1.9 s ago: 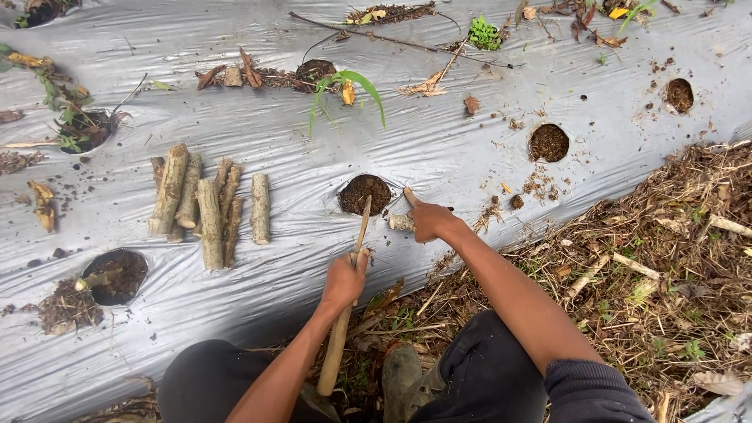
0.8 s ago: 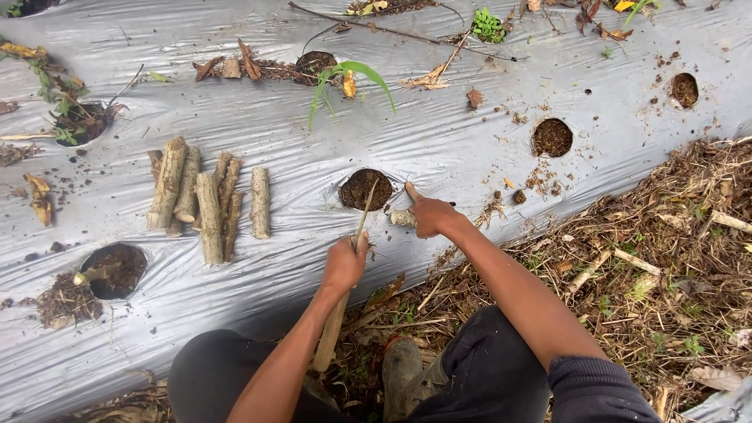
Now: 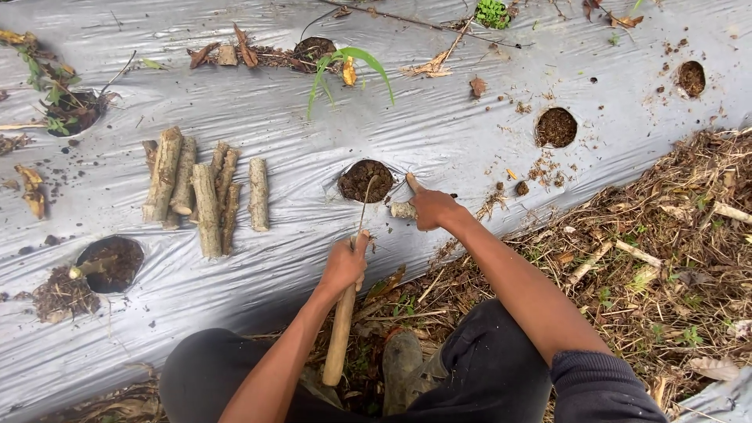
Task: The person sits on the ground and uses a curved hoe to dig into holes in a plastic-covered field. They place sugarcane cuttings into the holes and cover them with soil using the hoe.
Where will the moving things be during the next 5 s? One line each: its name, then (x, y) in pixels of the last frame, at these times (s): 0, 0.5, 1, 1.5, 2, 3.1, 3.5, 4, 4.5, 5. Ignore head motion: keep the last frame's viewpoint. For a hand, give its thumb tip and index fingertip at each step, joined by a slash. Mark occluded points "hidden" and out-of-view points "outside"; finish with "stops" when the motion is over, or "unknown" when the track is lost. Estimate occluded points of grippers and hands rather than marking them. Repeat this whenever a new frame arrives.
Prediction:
curved sickle-like hoe with wooden handle: (355, 244) (347, 252) (362, 243) (361, 254) (356, 249) (351, 252) (358, 245) (337, 243) (333, 228) (348, 189)
short cane cutting with pale cut end: (409, 210) (410, 211) (411, 211) (410, 210) (412, 209) (410, 210) (411, 211) (405, 194) (385, 163) (375, 166)
left hand: (364, 235)/(367, 266) (357, 247)/(353, 267) (377, 246)/(365, 261) (370, 248)/(366, 269) (368, 252)/(350, 255) (366, 255)/(351, 264) (368, 243)/(361, 259) (347, 235)/(349, 261) (340, 218)/(347, 247) (361, 197)/(350, 193)
right hand: (421, 227)/(412, 211) (422, 228)/(413, 211) (422, 229)/(413, 212) (423, 227)/(413, 210) (422, 231)/(416, 211) (423, 229)/(417, 208) (423, 227)/(416, 210) (414, 217)/(410, 197) (384, 180)/(394, 157) (373, 185)/(382, 168)

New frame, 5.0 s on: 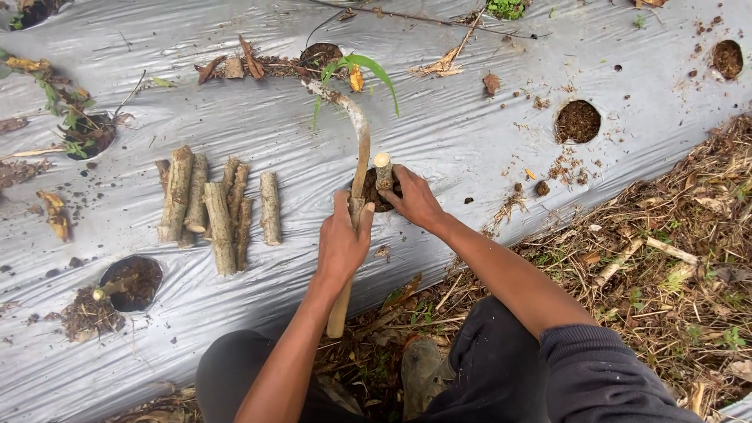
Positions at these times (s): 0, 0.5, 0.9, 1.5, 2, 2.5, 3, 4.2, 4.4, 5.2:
curved sickle-like hoe with wooden handle: (356, 204) (353, 193) (362, 205) (338, 195) (365, 212) (335, 199) (322, 197) (367, 187) (375, 209) (381, 232)
short cane cutting with pale cut end: (384, 175) (379, 182) (377, 183) (377, 186) (380, 192) (378, 190) (381, 190) (387, 186) (375, 186) (377, 190)
left hand: (370, 212)/(359, 207) (359, 199)/(358, 197) (366, 215)/(364, 214) (347, 201)/(345, 197) (375, 226)/(366, 219) (346, 205)/(338, 198) (336, 193)/(339, 199) (381, 195)/(373, 198) (393, 217)/(387, 226) (399, 234)/(390, 248)
right hand: (383, 194)/(392, 176) (382, 199)/(386, 180) (382, 200)/(385, 182) (383, 202)/(385, 186) (388, 203)/(385, 190) (389, 202)/(387, 190) (388, 204)/(388, 187) (390, 200)/(389, 181) (376, 201)/(377, 184) (388, 194)/(384, 184)

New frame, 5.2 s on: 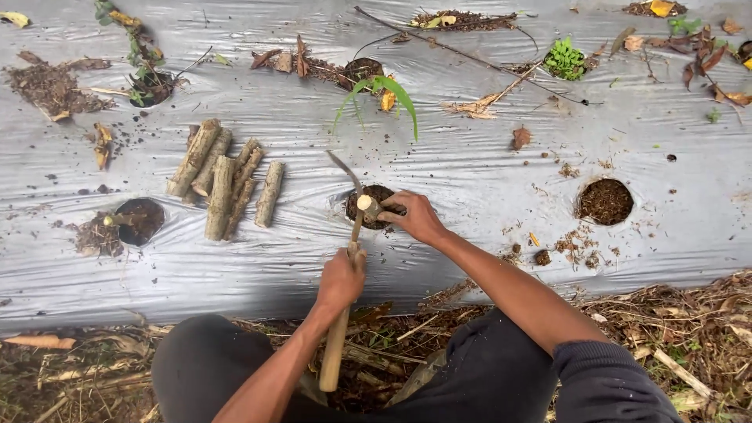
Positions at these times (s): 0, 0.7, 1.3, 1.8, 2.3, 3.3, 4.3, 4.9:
curved sickle-like hoe with wooden handle: (353, 249) (337, 236) (311, 223) (352, 252) (257, 168) (334, 249) (337, 255) (340, 258)
left hand: (367, 257)/(358, 266) (359, 243)/(350, 245) (327, 219)/(323, 232) (367, 262)/(358, 264) (279, 166)/(277, 178) (345, 247)/(341, 263) (346, 253)/(346, 269) (348, 257)/(348, 271)
right hand: (379, 216)/(380, 204) (389, 221)/(382, 215) (394, 220)/(386, 215) (391, 223)/(382, 216) (393, 219)/(382, 202) (372, 230)/(378, 212) stops

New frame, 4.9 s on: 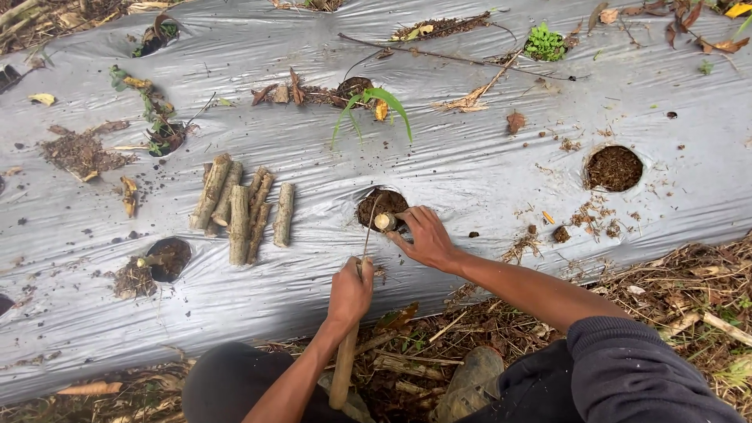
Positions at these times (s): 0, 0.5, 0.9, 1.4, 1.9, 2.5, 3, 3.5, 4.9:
curved sickle-like hoe with wooden handle: (361, 263) (359, 248) (352, 264) (347, 261) (340, 248) (350, 242) (348, 244) (356, 241) (310, 223)
left hand: (368, 261)/(371, 276) (370, 244)/(372, 263) (365, 263)/(360, 277) (355, 257)/(359, 278) (348, 244)/(350, 262) (364, 238)/(363, 257) (364, 244)/(364, 261) (369, 241)/(371, 257) (323, 215)/(326, 225)
right hand: (391, 233)/(397, 218) (393, 233)/(400, 215) (404, 222)/(389, 200) (405, 226)/(394, 198) (391, 205)/(368, 211) (405, 208)/(396, 211) (406, 213)/(405, 214) (394, 206)/(395, 201) (406, 209)/(404, 208)

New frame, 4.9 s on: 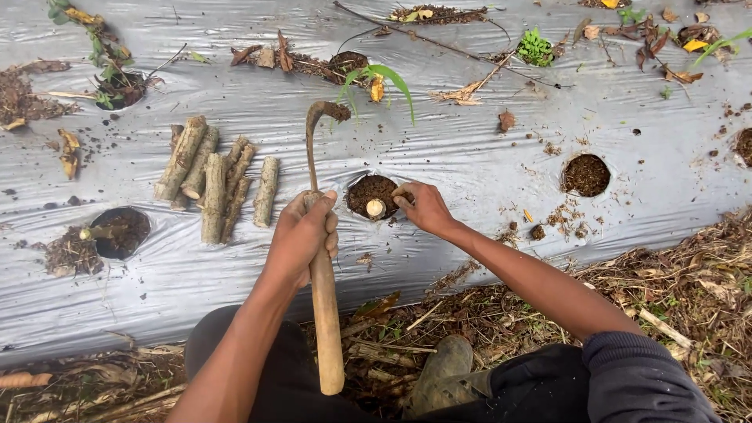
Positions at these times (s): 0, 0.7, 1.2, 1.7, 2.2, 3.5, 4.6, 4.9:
curved sickle-like hoe with wooden handle: (315, 204) (309, 207) (328, 235) (340, 257) (342, 259) (318, 228) stops
short cane cutting with pale cut end: (376, 209) (373, 197) (372, 184) stops
left hand: (331, 197)/(333, 208) (325, 201)/(326, 215) (336, 239)/(339, 251) (348, 260)/(336, 260) (351, 262)/(335, 254) (329, 234)/(336, 242) stops
right hand: (397, 198)/(394, 196) (373, 216)/(384, 197) (385, 214)/(380, 186) (395, 214)/(388, 199) (381, 210)/(384, 202) (363, 222)/(358, 213) (392, 219)/(385, 216) (386, 217)/(387, 218)

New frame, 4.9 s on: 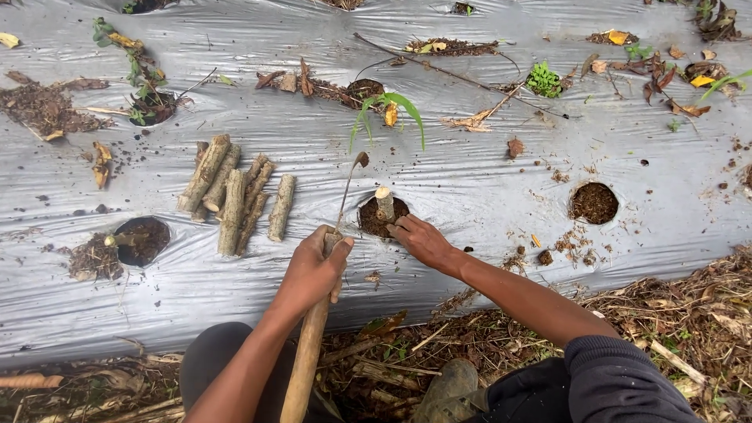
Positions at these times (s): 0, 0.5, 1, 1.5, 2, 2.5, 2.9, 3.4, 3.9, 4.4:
right hand: (396, 234)/(398, 235) (392, 254)/(391, 235) (373, 255)/(364, 231) (392, 242)/(390, 233) (398, 229)/(397, 218) (406, 232)/(406, 231) (404, 226)/(407, 221) (402, 215)/(401, 213) (390, 232)/(399, 218) (397, 230)/(402, 226)

